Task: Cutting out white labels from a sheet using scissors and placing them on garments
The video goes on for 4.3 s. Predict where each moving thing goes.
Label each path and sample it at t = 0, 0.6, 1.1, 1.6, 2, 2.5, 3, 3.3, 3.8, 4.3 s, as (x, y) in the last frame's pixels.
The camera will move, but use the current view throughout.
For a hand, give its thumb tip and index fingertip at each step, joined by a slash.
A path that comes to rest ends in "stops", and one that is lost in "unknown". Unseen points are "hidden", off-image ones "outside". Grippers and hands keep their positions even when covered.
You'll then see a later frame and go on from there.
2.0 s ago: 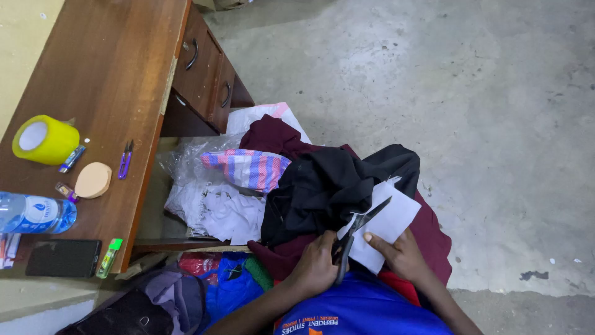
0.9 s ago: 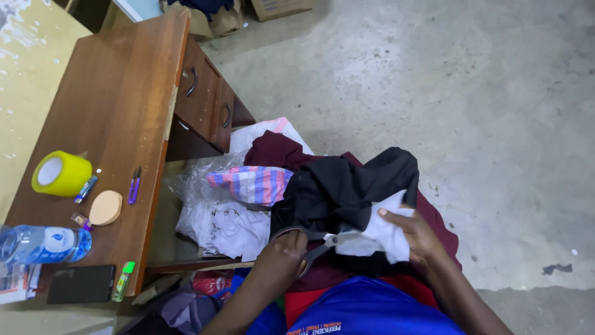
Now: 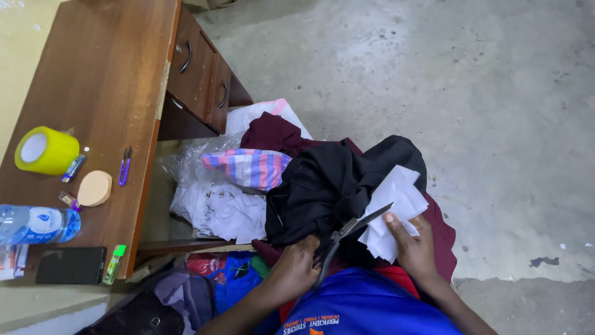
large black-handled scissors: (342, 234) (340, 241) (338, 238) (327, 230) (322, 232) (323, 241) (336, 235) (342, 233) (336, 243) (349, 248)
small white backing piece: (393, 210) (387, 216) (380, 220) (389, 213) (392, 214) (389, 218) (382, 231) (376, 235) (433, 233) (428, 257)
left hand: (319, 262)/(318, 250) (319, 271)/(315, 261) (321, 272)/(317, 263) (296, 249)/(298, 245) (289, 251)/(296, 238) (301, 264)/(300, 257) (314, 257)/(313, 249) (322, 254)/(325, 239) (316, 260)/(312, 256) (331, 276)/(330, 265)
right hand: (388, 216)/(383, 208) (380, 225)/(378, 232) (370, 238)/(369, 227) (385, 212)/(380, 205) (387, 207)/(388, 205) (382, 218)/(385, 208) (376, 234)/(377, 222) (371, 240)/(376, 213) (451, 227)/(440, 211) (446, 242)/(422, 232)

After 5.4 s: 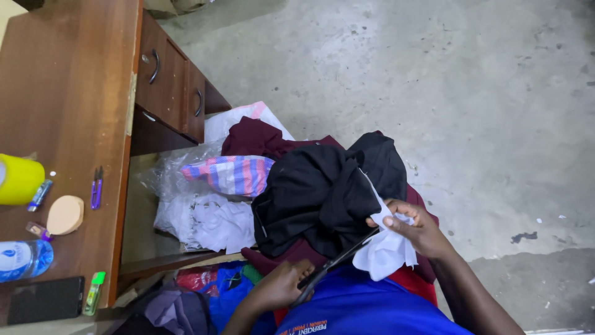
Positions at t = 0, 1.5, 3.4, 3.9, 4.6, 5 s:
large black-handled scissors: (330, 264) (331, 200) (242, 153) (316, 177) (312, 212) (293, 186)
black garment with green logo: (324, 193) (324, 193) (391, 209) (352, 193) (342, 202) (336, 210)
small white backing piece: (386, 247) (357, 232) hidden hidden hidden hidden
left hand: (311, 291)/(313, 276) (350, 243)/(339, 223) (260, 155)/(246, 165) (350, 210)/(343, 185) (346, 244)/(345, 222) (324, 206)/(311, 203)
right hand: (383, 220)/(377, 223) (372, 215)/(373, 218) (495, 231)/(492, 231) (350, 213)/(346, 196) (348, 179)/(349, 177) (373, 219)/(366, 218)

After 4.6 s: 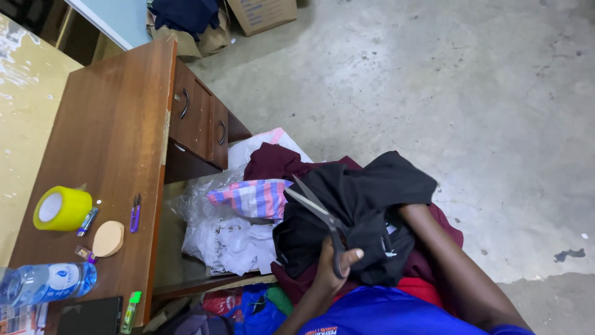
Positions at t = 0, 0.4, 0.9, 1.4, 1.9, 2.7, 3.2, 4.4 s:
large black-handled scissors: (328, 221) (310, 198) (302, 195) (364, 218) (340, 219) (326, 209) (353, 211) (332, 288)
black garment with green logo: (358, 212) (351, 220) (344, 223) (327, 208) (333, 205) stops
white sheet with green embroidered logo: hidden hidden (375, 218) (400, 189) (411, 208) (398, 209) (402, 217) (391, 207)
left hand: (362, 252)/(361, 230) (341, 217)/(328, 215) (342, 213)/(332, 203) (372, 237)/(363, 218) (360, 239)/(354, 223) (350, 224)/(342, 217) (373, 233)/(365, 221) (324, 317)/(322, 309)
right hand: (362, 189)/(363, 188) (389, 227)/(382, 227) (380, 204)/(377, 205) (436, 168)/(436, 168) (444, 171)/(448, 165) (378, 249)/(383, 254) (374, 238)/(369, 239) (386, 218)/(379, 215)

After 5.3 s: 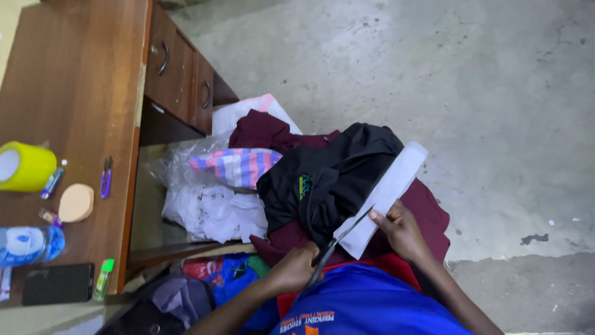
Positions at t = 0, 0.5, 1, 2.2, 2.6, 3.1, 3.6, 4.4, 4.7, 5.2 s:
large black-handled scissors: (333, 244) (343, 232) (346, 229) (351, 216) (351, 209) (319, 207) (334, 214) (338, 218) (345, 216) (354, 215)
white sheet with green embroidered logo: (383, 198) (376, 201) (377, 202) (373, 195) (370, 198) (355, 219) (378, 214) (375, 219) (379, 222) (381, 224)
left hand: (319, 275)/(314, 265) (332, 267)/(326, 259) (333, 254)/(327, 249) (351, 243)/(346, 236) (351, 237)/(347, 229) (299, 223)/(303, 205) (309, 235)/(310, 217) (313, 236)/(314, 228) (321, 233)/(321, 226) (334, 231)/(333, 219)
right hand: (374, 212)/(367, 211) (366, 226)/(359, 223) (367, 224)/(362, 215) (365, 214)/(360, 212) (362, 216)/(357, 215) (397, 168)/(366, 174) (398, 177)/(396, 178) (386, 208)/(387, 212) (379, 213)/(400, 221) (377, 214)/(386, 214)

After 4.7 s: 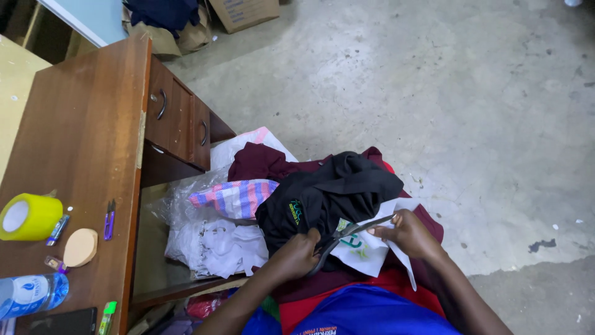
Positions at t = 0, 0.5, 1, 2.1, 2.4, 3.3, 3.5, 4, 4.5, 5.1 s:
large black-handled scissors: (338, 236) (347, 234) (343, 237) (272, 190) (275, 176) (308, 215) (292, 204) (313, 211) (327, 277) (334, 256)
white sheet with green embroidered logo: (370, 239) (373, 240) (372, 231) (335, 222) (333, 218) (333, 200) (348, 204) (380, 211) (366, 202) (359, 208)
left hand: (317, 255)/(316, 247) (329, 251)/(327, 240) (327, 260)/(321, 249) (281, 212)/(272, 201) (283, 205)/(276, 193) (315, 239)/(304, 232) (314, 216)/(301, 206) (336, 214)/(324, 204) (315, 310)/(308, 300) (326, 286)/(320, 271)
right hand: (369, 230)/(390, 236) (368, 231)/(377, 230) (399, 209)/(396, 212) (407, 226)/(387, 218) (393, 222)/(382, 222) (366, 213)/(375, 224) (377, 216)/(369, 230) (394, 219)/(383, 238) (377, 215)/(373, 231) (364, 230)/(355, 250)

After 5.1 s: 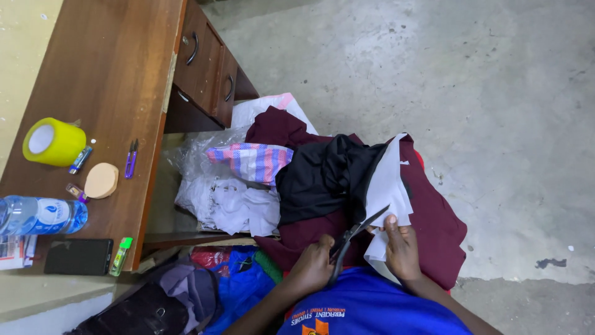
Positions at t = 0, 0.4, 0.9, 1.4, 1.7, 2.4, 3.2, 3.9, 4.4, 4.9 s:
large black-handled scissors: (350, 235) (346, 236) (341, 240) (324, 265) (328, 260) (336, 248) (341, 252) (343, 241) (338, 232) (345, 235)
white sheet with green embroidered logo: (388, 194) (379, 192) (388, 203) (392, 203) (386, 201) (381, 203) (377, 216) (371, 213) (372, 226) (366, 237)
left hand: (337, 263)/(333, 247) (337, 264)/(330, 252) (308, 253)/(312, 246) (305, 286)/(303, 278) (310, 289)/(308, 283) (325, 282)/(318, 265) (330, 289)/(324, 272) (333, 273)/(326, 263) (322, 259)/(317, 249) (335, 261)/(330, 245)
right hand: (390, 217)/(375, 234) (379, 219)/(366, 224) (391, 210)/(386, 216) (389, 225)/(388, 204) (370, 215)/(368, 201) (366, 223)/(363, 222) (358, 243)/(356, 234) (358, 247)/(362, 245) (373, 221)/(370, 212) (360, 233)/(362, 234)

